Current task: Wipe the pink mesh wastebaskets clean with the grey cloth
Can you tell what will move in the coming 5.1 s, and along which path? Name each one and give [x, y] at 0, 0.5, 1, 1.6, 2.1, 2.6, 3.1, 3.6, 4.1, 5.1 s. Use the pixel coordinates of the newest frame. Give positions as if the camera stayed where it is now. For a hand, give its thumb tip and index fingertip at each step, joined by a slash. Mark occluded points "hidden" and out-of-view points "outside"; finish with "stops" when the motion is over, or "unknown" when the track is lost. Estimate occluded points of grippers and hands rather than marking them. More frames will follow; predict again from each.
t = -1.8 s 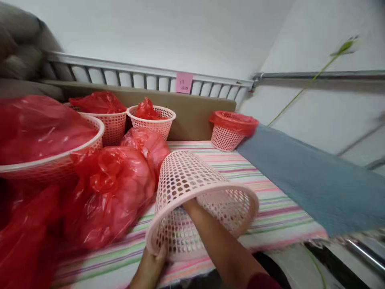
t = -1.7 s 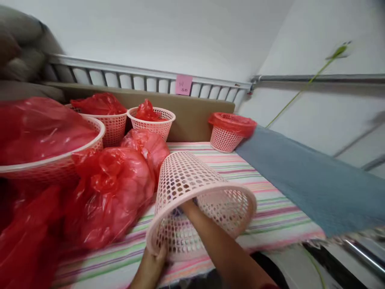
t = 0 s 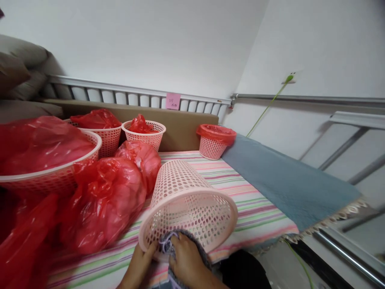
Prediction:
grey cloth: [179, 246] [171, 227] [172, 214] [179, 245] [178, 245] [178, 245] [181, 243] [170, 221] [172, 223] [176, 226]
left hand: [156, 236]/[156, 229] [160, 234]/[159, 222] [160, 233]/[154, 222] [157, 239]/[159, 233] [160, 241]/[161, 230] [164, 239]/[161, 227] [158, 236]/[160, 231] [159, 240]/[160, 236] [159, 237]/[157, 224] [161, 234]/[157, 222]
right hand: [174, 260]/[171, 248] [166, 209]/[166, 201] [163, 200]/[165, 195] [174, 244]/[172, 235] unknown

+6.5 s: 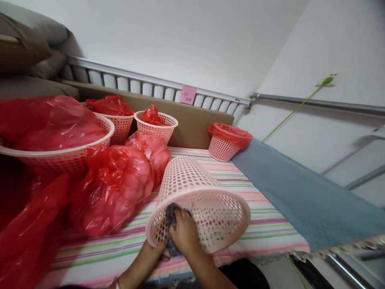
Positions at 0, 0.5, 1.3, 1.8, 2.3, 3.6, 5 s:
pink mesh wastebasket: [195, 205] [193, 209] [192, 206] [190, 207] [189, 203] [187, 202] [190, 204]
grey cloth: [173, 226] [170, 219] [176, 252] [167, 213] [167, 211] [169, 205] [171, 214]
left hand: [168, 235]/[166, 221] [162, 234]/[161, 217] [167, 237]/[165, 220] [158, 229]/[160, 220] [160, 229]/[160, 217] [157, 226]/[156, 211] [163, 226]/[162, 211]
right hand: [176, 226]/[174, 215] [171, 201]/[171, 193] [176, 257]/[173, 244] [168, 203]/[168, 195] [167, 195]/[166, 188] [164, 186]/[164, 179] [168, 198]/[168, 194]

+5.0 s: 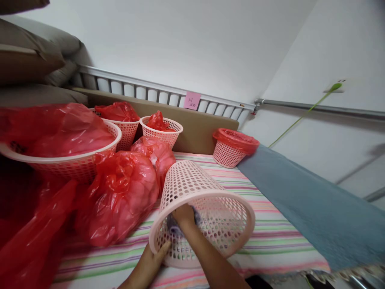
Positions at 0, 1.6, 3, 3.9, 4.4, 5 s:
grey cloth: [177, 224] [176, 224] [178, 228] [173, 231] [170, 232] [188, 229]
left hand: [170, 238]/[169, 221] [166, 236]/[164, 224] [173, 248]/[174, 240] [166, 234]/[169, 223] [164, 239]/[162, 221] [160, 230]/[163, 222]

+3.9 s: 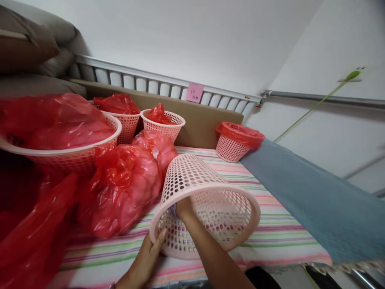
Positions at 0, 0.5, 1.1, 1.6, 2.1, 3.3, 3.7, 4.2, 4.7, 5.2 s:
grey cloth: [175, 223] [173, 224] [190, 222] hidden hidden [177, 217] [172, 242] [179, 208] [187, 224] [198, 244]
left hand: [168, 227]/[171, 216] [167, 231]/[165, 214] [163, 223]/[165, 215] [166, 228]/[168, 219] [172, 235]/[166, 220] [166, 233]/[168, 219] [166, 230]/[168, 220] [166, 226]/[170, 214] [172, 236]/[172, 224] [169, 228]/[170, 217]

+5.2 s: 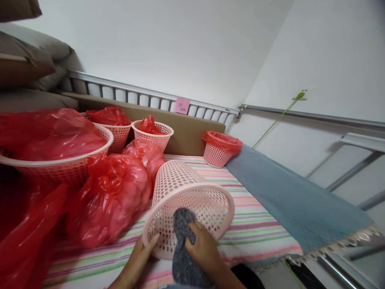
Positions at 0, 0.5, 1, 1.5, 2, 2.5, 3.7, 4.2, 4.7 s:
grey cloth: [185, 245] [179, 221] [165, 244] [171, 225] [167, 231] [175, 245] [161, 236] [167, 218] [169, 224]
left hand: [158, 230]/[159, 221] [157, 227]/[159, 215] [154, 229]/[159, 219] [164, 238]/[169, 234] [154, 233]/[153, 226] [159, 233]/[162, 221] [155, 236]/[159, 226] [158, 233]/[162, 233] [160, 234]/[163, 226]
right hand: [189, 237]/[186, 226] [176, 212]/[179, 209] [172, 250]/[168, 240] [171, 196]/[172, 191] [163, 210]/[165, 204] [179, 233]/[178, 220] [166, 249]/[163, 239] [170, 192]/[171, 186] [167, 195]/[166, 191]

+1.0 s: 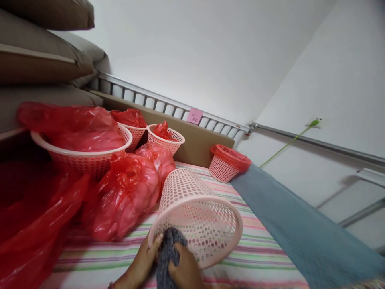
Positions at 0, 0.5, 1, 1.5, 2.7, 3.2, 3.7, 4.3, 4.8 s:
pink mesh wastebasket: [193, 218] [200, 222] [191, 221] [195, 216] [190, 216] [192, 217] [194, 216] [190, 217] [194, 216]
grey cloth: [168, 251] [174, 232] [170, 238] [179, 254] [165, 242] [173, 225] [174, 232] [176, 257] [173, 223]
left hand: [164, 233]/[167, 223] [172, 244]/[174, 242] [162, 237]/[159, 230] [168, 238]/[169, 226] [163, 240]/[165, 231] [166, 237]/[167, 239] [168, 239]/[168, 232] [160, 229]/[160, 225] [165, 238]/[168, 232]
right hand: [176, 258]/[172, 247] [178, 203]/[178, 198] [168, 216]/[171, 210] [186, 242]/[184, 229] [170, 257]/[168, 245] [179, 199]/[180, 193] [175, 201]/[173, 197] [185, 269]/[179, 255] [175, 192]/[174, 186]

